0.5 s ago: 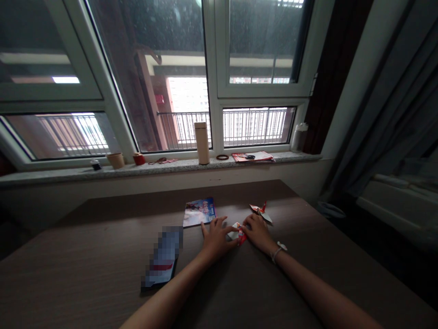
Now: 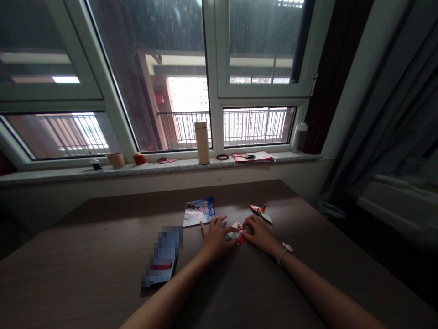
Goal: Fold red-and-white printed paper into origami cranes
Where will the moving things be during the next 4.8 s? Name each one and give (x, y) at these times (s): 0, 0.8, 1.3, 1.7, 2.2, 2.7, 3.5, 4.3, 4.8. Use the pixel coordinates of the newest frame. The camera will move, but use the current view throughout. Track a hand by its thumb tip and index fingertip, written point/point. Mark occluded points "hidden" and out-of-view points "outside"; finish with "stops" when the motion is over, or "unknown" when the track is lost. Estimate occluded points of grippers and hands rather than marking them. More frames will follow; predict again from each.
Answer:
right hand: (242, 232)/(243, 228) (242, 237)/(243, 229) (241, 237)/(243, 229) (242, 239)/(243, 229) (242, 240)/(242, 229) (240, 245)/(242, 228) (240, 245)/(242, 229) (242, 229)/(243, 230) (242, 229)/(243, 231)

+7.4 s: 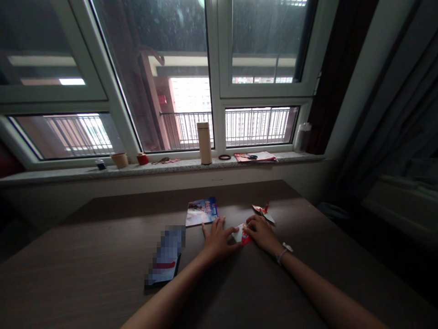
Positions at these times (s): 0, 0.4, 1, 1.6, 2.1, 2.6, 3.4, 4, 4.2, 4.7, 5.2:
right hand: (245, 228)/(247, 232) (244, 227)/(247, 229) (245, 226)/(245, 226) stops

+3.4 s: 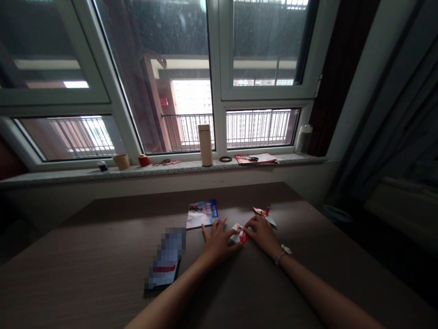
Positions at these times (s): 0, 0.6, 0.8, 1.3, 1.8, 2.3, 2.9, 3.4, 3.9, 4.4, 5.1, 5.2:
right hand: (244, 227)/(245, 230) (244, 227)/(244, 229) (243, 229)/(244, 230) (243, 230)/(245, 230) (243, 236)/(244, 230) (242, 246)/(244, 230) (242, 239)/(245, 231) (242, 241)/(245, 231) (244, 234)/(246, 230) (245, 227)/(246, 228) (246, 232)/(243, 230) (246, 232)/(242, 229)

